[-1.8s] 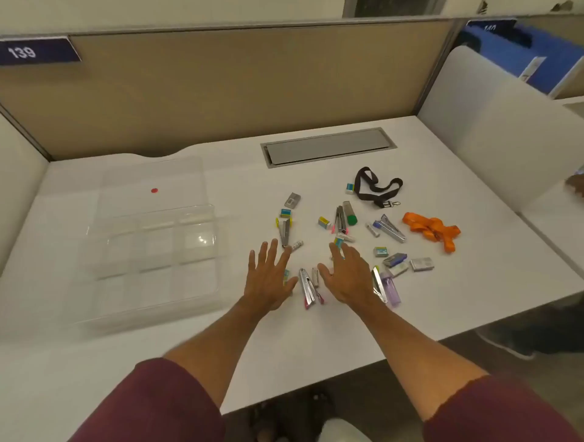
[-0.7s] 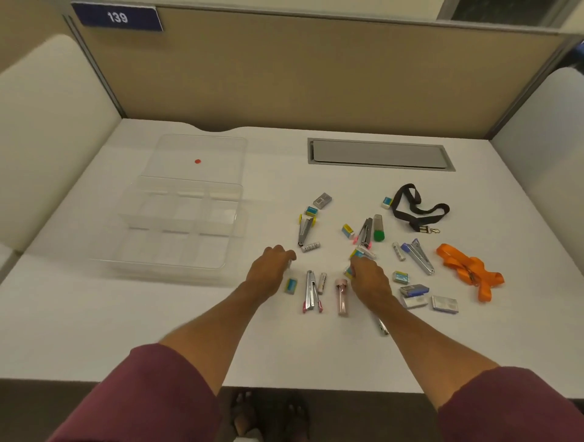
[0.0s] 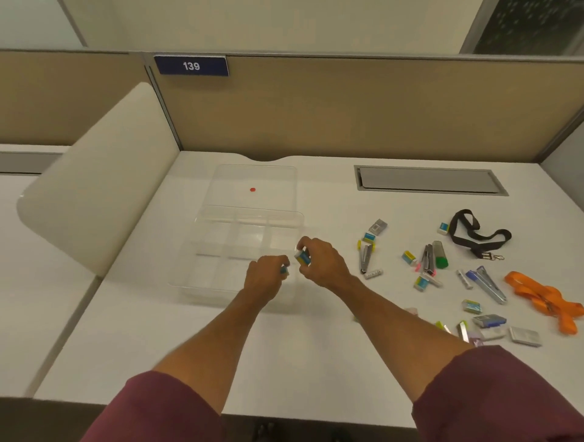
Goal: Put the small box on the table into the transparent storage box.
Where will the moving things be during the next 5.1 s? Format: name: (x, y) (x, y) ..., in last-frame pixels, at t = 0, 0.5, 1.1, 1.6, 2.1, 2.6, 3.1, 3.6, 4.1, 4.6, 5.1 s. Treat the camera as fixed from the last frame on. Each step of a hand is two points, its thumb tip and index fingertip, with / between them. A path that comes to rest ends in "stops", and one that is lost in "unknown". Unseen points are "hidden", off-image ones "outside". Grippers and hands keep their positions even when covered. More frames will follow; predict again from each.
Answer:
small teal and yellow box: (284, 270) (275, 280) stops
small teal and yellow box: (303, 258) (289, 274) (287, 278) stops
small teal and yellow box: (361, 311) (361, 311) (361, 311) (361, 311) (360, 296) (356, 280) (308, 260) hidden hidden hidden hidden
small teal and yellow box: (421, 283) (421, 283) (421, 283) (421, 283) (421, 281) (385, 264) (351, 249) (285, 261) hidden hidden hidden
left hand: (284, 269)/(286, 262) (277, 275)/(273, 267) (313, 275)/(316, 261) (359, 322)/(363, 303) (355, 299)/(359, 286) (353, 285)/(354, 272) (305, 266)/(306, 252) (272, 268)/(277, 255) (281, 255)/(286, 244) (342, 259)/(344, 246) (368, 242)/(368, 235)
right hand: (302, 266)/(300, 249) (283, 274)/(286, 262) (331, 281)/(338, 270) (417, 312)/(422, 301) (429, 296)/(420, 278) (424, 296)/(424, 284) (345, 253)/(345, 242) (290, 259)/(286, 253) (303, 260)/(303, 253) (388, 273)/(389, 264) (415, 256)/(407, 243)

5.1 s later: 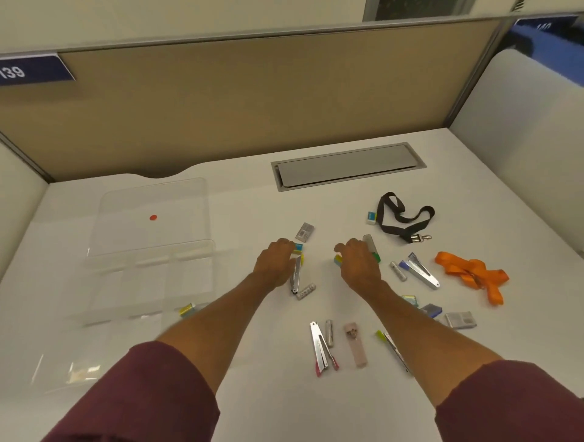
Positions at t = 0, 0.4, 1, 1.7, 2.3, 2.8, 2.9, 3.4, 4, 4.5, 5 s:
small teal and yellow box: (297, 248) (299, 245) (283, 237) (179, 317) (178, 320) hidden hidden hidden hidden hidden hidden
small teal and yellow box: (339, 259) (336, 250) (320, 239) (192, 299) (192, 327) hidden hidden hidden hidden hidden hidden
small teal and yellow box: (410, 300) (410, 300) (410, 300) (410, 300) (410, 300) (410, 300) (410, 300) (410, 300) (410, 300) (404, 299) (392, 274)
left hand: (294, 258)/(293, 247) (300, 245)/(296, 239) (282, 239)/(278, 231) (185, 325)/(183, 306) (176, 334)/(176, 317) (245, 310)/(242, 287) (269, 310)/(266, 286) (370, 313)/(369, 293) (406, 311)/(420, 298) (407, 298)/(406, 286) (387, 270)/(387, 265)
right hand: (346, 260)/(336, 246) (340, 251)/(332, 247) (319, 240)/(313, 231) (191, 298)/(190, 293) (193, 316)/(193, 310) (266, 316)/(276, 293) (293, 317)/(302, 295) (408, 316)/(411, 303) (436, 297)/(440, 285) (411, 256)/(411, 246) (398, 236)/(395, 228)

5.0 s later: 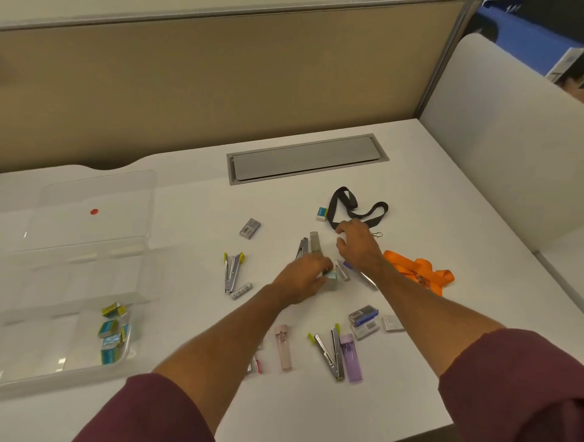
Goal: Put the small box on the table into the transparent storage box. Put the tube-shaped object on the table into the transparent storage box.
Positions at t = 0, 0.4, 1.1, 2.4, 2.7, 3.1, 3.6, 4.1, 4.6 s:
small teal and yellow box: (329, 274) (276, 224) (225, 231) (97, 326) hidden hidden hidden hidden hidden
small teal and yellow box: (322, 213) (321, 213) (269, 231) (109, 328) hidden hidden hidden hidden hidden
small white tube: (257, 334) (257, 334) (257, 334) (257, 334) (257, 334) (257, 334) (257, 334) (272, 310) (285, 290)
left hand: (322, 270)/(325, 265) (268, 223)/(273, 217) (214, 236)/(222, 226) (85, 324)/(98, 310) (126, 319)/(134, 300) (195, 329)/(199, 310) (228, 326)/(230, 309) (239, 297)/(244, 288) (241, 298)/(255, 284)
right hand: (340, 234)/(339, 226) (322, 215)/(316, 204) (263, 236)/(261, 226) (103, 340)/(107, 312) (142, 327)/(149, 302) (229, 333)/(229, 310) (260, 332)/(255, 313) (262, 328)/(262, 305) (287, 289)/(285, 278)

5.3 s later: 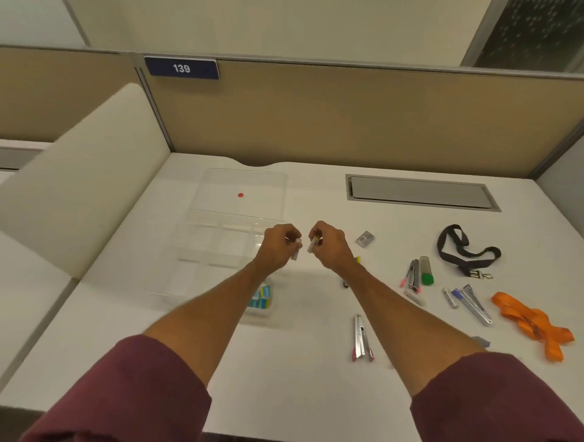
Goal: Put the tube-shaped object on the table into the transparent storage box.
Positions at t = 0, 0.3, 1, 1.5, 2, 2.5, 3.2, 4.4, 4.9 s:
small white tube: (296, 250) (231, 252) (219, 274) (211, 288) stops
small white tube: (312, 245) (246, 247) (215, 289) hidden hidden hidden hidden hidden hidden
small white tube: (414, 297) (414, 297) (414, 297) (414, 297) (414, 297) (414, 297) (406, 310) (217, 287) (217, 287)
small white tube: (450, 298) (450, 298) (450, 298) (450, 298) (450, 298) hidden hidden (232, 253) (216, 288)
left hand: (298, 242)/(297, 239) (229, 247)/(228, 243) (207, 276)/(213, 273) (239, 257)/(242, 254) (341, 277)/(341, 270) (412, 301)/(418, 289) (397, 299)/(405, 297) (216, 262)/(221, 257) (206, 274)/(215, 268)
right hand: (320, 247)/(313, 240) (255, 247)/(249, 243) (217, 283)/(224, 278) (257, 268)/(264, 262) (368, 289)/(372, 282) (438, 293)/(442, 286) (440, 308)/(440, 292) (231, 254)/(234, 249) (214, 280)/(223, 273)

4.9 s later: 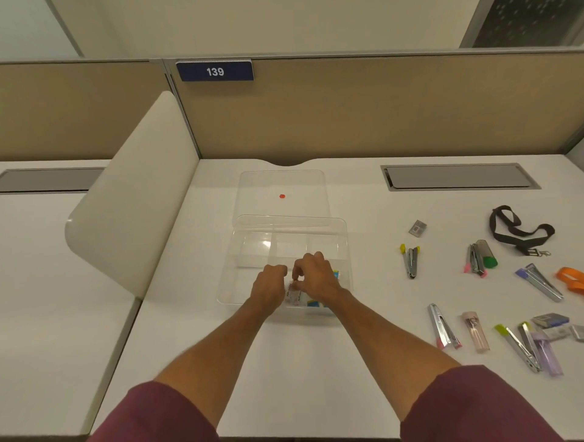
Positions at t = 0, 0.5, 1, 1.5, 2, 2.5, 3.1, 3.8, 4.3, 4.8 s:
small blue and grey box: (550, 320) (550, 320) (550, 320) (550, 320) (550, 320) (556, 326) (430, 289) (291, 249) (239, 277) (241, 280)
small grey box: (578, 333) (578, 333) (578, 333) (578, 333) (578, 333) (580, 337) (502, 278) (306, 253) (255, 272) (256, 286)
left hand: (279, 279)/(283, 272) (307, 266)/(307, 256) (404, 293)/(401, 276) (514, 321)/(509, 305) (559, 329)/(552, 315) (554, 326)/(563, 314) (473, 270)/(490, 264) (278, 261)/(289, 246) (238, 282)/(239, 272) (242, 274)/(248, 259)
right hand: (290, 284)/(296, 276) (321, 265)/(324, 250) (421, 296)/(426, 278) (545, 327)/(545, 313) outside outside (505, 285)/(506, 266) (304, 264)/(298, 248) (253, 289)/(247, 261) (266, 281)/(264, 256)

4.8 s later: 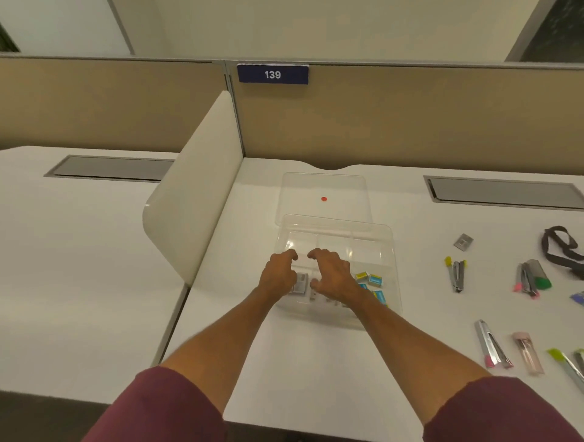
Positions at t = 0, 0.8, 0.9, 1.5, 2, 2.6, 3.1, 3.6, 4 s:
small grey box: outside outside outside hidden hidden (537, 258) (535, 260) (490, 271) (399, 262)
left hand: (291, 271)/(296, 257) (476, 307)/(472, 287) (496, 316)/(494, 298) (531, 312)/(524, 295) (507, 270)/(498, 254) (467, 249)/(473, 239) (485, 251)/(492, 237) (457, 266)/(463, 245) (369, 262)/(376, 240)
right hand: (314, 280)/(312, 255) (506, 320)/(506, 302) (535, 329)/(534, 314) outside (574, 295)/(572, 285) (537, 260)/(535, 245) (536, 262)/(533, 245) (494, 277)/(483, 260) (398, 271)/(390, 253)

